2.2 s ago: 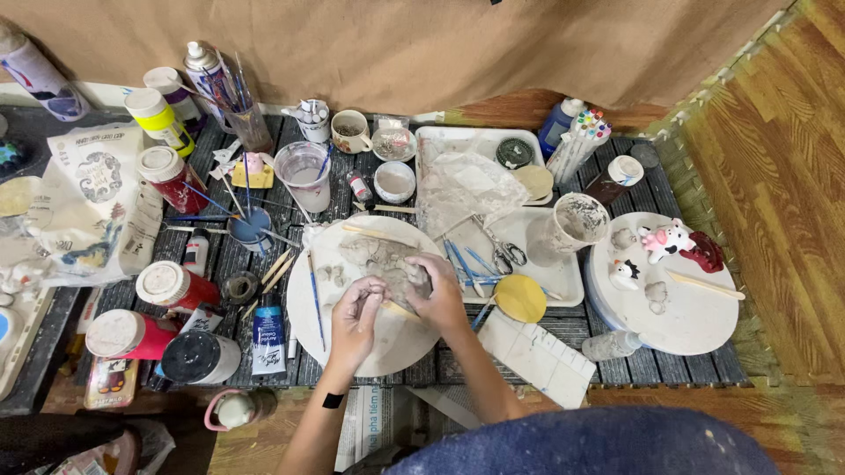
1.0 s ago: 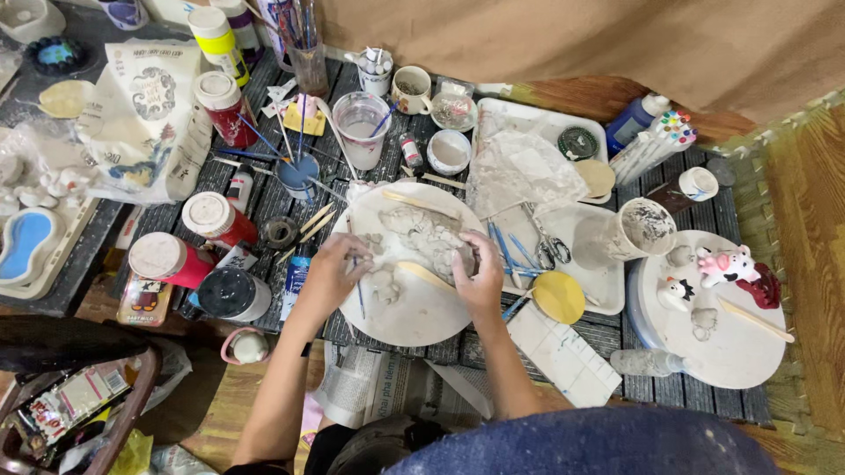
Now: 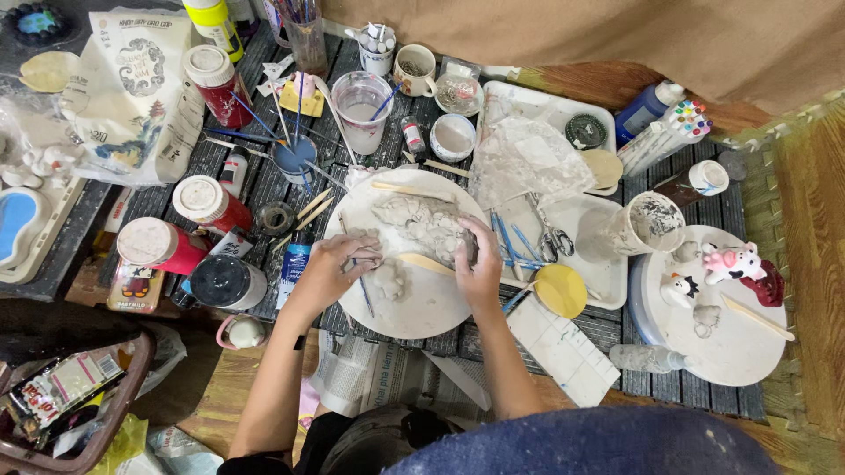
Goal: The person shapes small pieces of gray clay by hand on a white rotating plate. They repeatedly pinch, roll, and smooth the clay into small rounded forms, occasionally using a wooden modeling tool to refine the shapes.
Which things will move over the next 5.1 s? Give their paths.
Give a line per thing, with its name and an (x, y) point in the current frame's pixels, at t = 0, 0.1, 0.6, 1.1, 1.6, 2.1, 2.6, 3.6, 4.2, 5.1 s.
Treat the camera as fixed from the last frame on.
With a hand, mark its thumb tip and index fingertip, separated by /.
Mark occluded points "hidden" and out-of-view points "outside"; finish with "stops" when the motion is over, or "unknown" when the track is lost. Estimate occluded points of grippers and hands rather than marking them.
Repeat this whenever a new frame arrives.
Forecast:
small gray clay ball: hidden hidden (421, 284) hidden hidden hidden hidden (459, 297) (456, 299) (459, 305)
left hand: (371, 266)/(375, 241) (372, 264)/(376, 237) (422, 301)/(421, 272) (395, 253)/(431, 238) (421, 295)/(447, 258) (422, 332)/(437, 270) (417, 292)/(434, 241) (424, 270)/(440, 255) (445, 308)/(447, 291) (461, 319)/(450, 282)
right hand: (463, 243)/(465, 221) (470, 243)/(465, 221) (430, 294)/(425, 281) (433, 306)/(427, 287) (434, 302)/(459, 256) (442, 338)/(437, 264) (445, 328)/(437, 250) (454, 302)/(464, 291) (461, 303)/(464, 292) (462, 307)/(470, 297)

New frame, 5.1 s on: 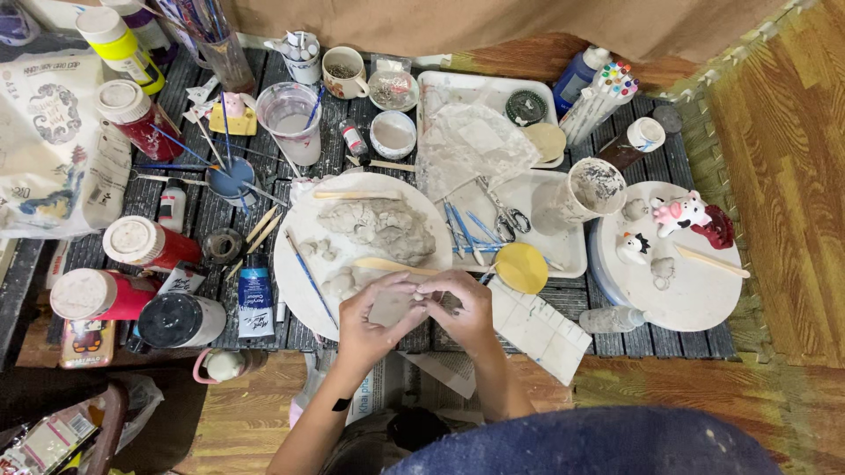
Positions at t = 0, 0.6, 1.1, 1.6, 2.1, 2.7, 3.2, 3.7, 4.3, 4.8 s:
small gray clay ball: (416, 297) (409, 294) (408, 300) (408, 306) (407, 303) (408, 306) (407, 312) (412, 307) stops
right hand: (420, 299)/(425, 287) (415, 300)/(420, 283) (412, 306)/(416, 290) (411, 309)/(410, 293) (408, 308)/(410, 290) (413, 309)/(412, 296) (412, 317)/(415, 293) (415, 309)/(410, 301) (415, 307)/(408, 302) (410, 307)/(402, 296)

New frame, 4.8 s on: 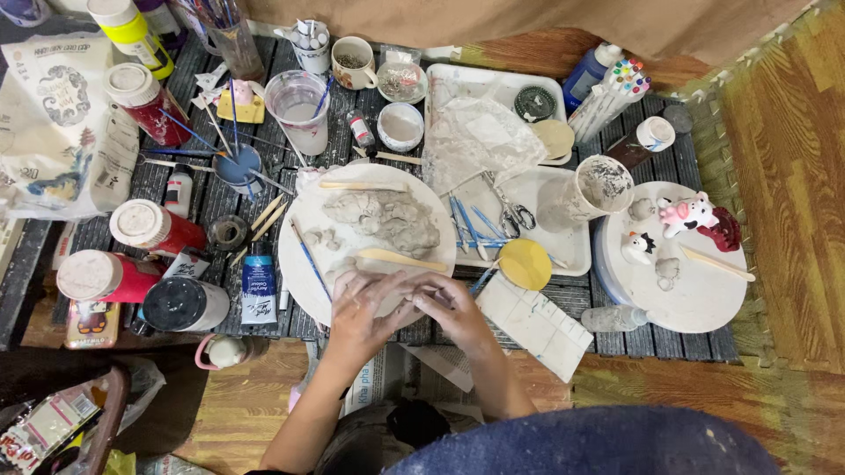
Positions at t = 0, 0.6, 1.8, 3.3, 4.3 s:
left hand: (413, 301)/(402, 271) (414, 307)/(409, 287) (324, 263)/(330, 249) (388, 282)/(388, 269) (364, 291)/(363, 270)
right hand: (413, 300)/(405, 289) (423, 296)/(414, 288) (389, 281)/(385, 269) (413, 225)/(419, 212) (424, 235)/(427, 228)

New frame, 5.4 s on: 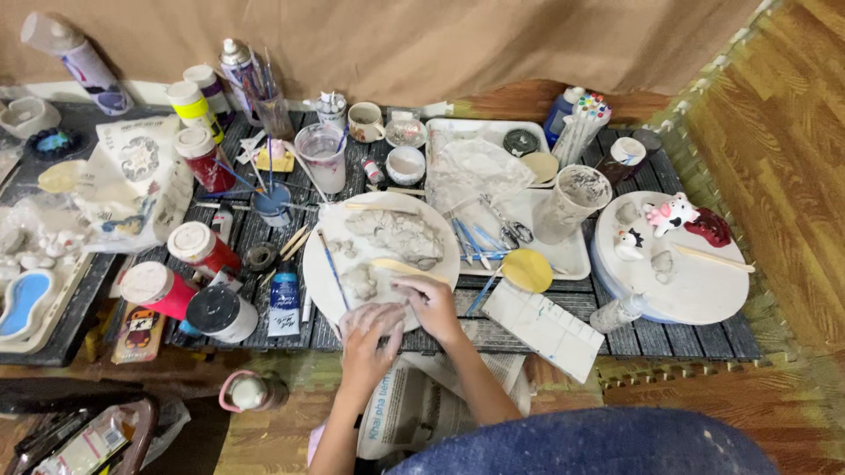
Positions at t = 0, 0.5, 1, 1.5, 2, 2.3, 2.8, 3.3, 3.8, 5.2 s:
left hand: (399, 325)/(399, 312) (393, 303)/(390, 281) (398, 308)/(393, 300) (396, 306)/(392, 298) (395, 307)/(392, 300) (395, 305)/(392, 297) (394, 299)/(392, 291) (385, 296)/(383, 287) (386, 294)/(383, 287) (388, 305)/(386, 295)
right hand: (402, 289)/(396, 278) (402, 292)/(404, 276) (413, 314)/(423, 306) (436, 387)/(427, 366) (467, 400)/(452, 382) (489, 390)/(478, 384) (437, 270)/(441, 260) (433, 251)/(436, 238) (430, 242)/(434, 235) (395, 299)/(393, 296)

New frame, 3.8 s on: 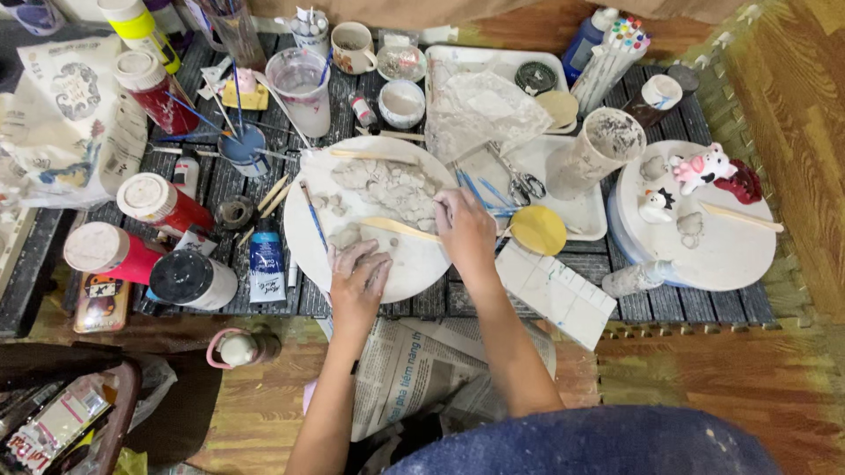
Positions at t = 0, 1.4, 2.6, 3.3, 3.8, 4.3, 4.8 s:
small gray clay ball: hidden (391, 268) (393, 280) (373, 294) (382, 294) (391, 294) (401, 294)
left hand: (388, 265)/(384, 257) (391, 277)/(388, 267) (386, 289)/(386, 279) (337, 268)/(382, 243) (366, 315)/(371, 246) (368, 253)/(405, 245) (364, 257)/(415, 230)
right hand: (436, 206)/(440, 199) (398, 270)/(395, 267) (407, 283)/(400, 275) (385, 315)/(376, 295) (367, 333)/(348, 257) (396, 300)/(381, 258) (411, 300)/(408, 288)

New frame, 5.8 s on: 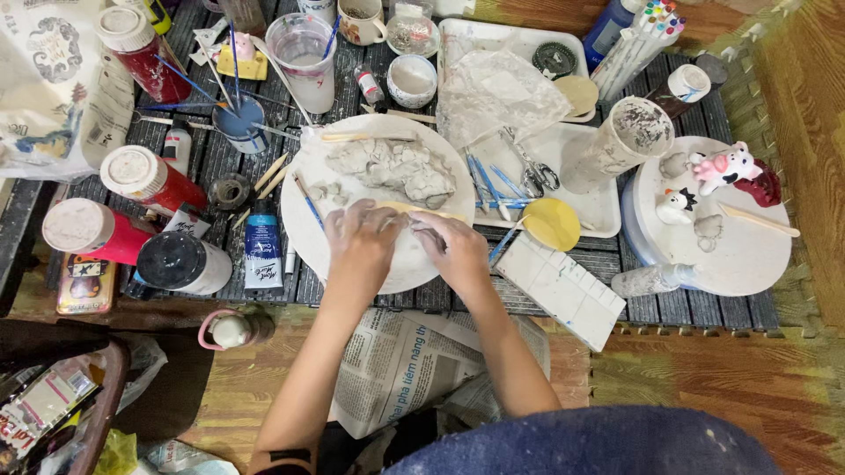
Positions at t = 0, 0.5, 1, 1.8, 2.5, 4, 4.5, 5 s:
small gray clay ball: (408, 222) (409, 220) hidden hidden (407, 240) stops
left hand: (389, 235)/(400, 221) (394, 234)/(392, 225) (404, 242)/(405, 227) (402, 250)/(406, 236) (370, 293)/(369, 274) (376, 285)/(376, 274) stops
right hand: (418, 234)/(417, 212) (421, 235)/(417, 214) (454, 185)/(456, 174) (454, 185)/(460, 179) (448, 232)/(456, 228) (448, 254)/(447, 248) (450, 258)/(454, 253) (456, 248)/(446, 246)

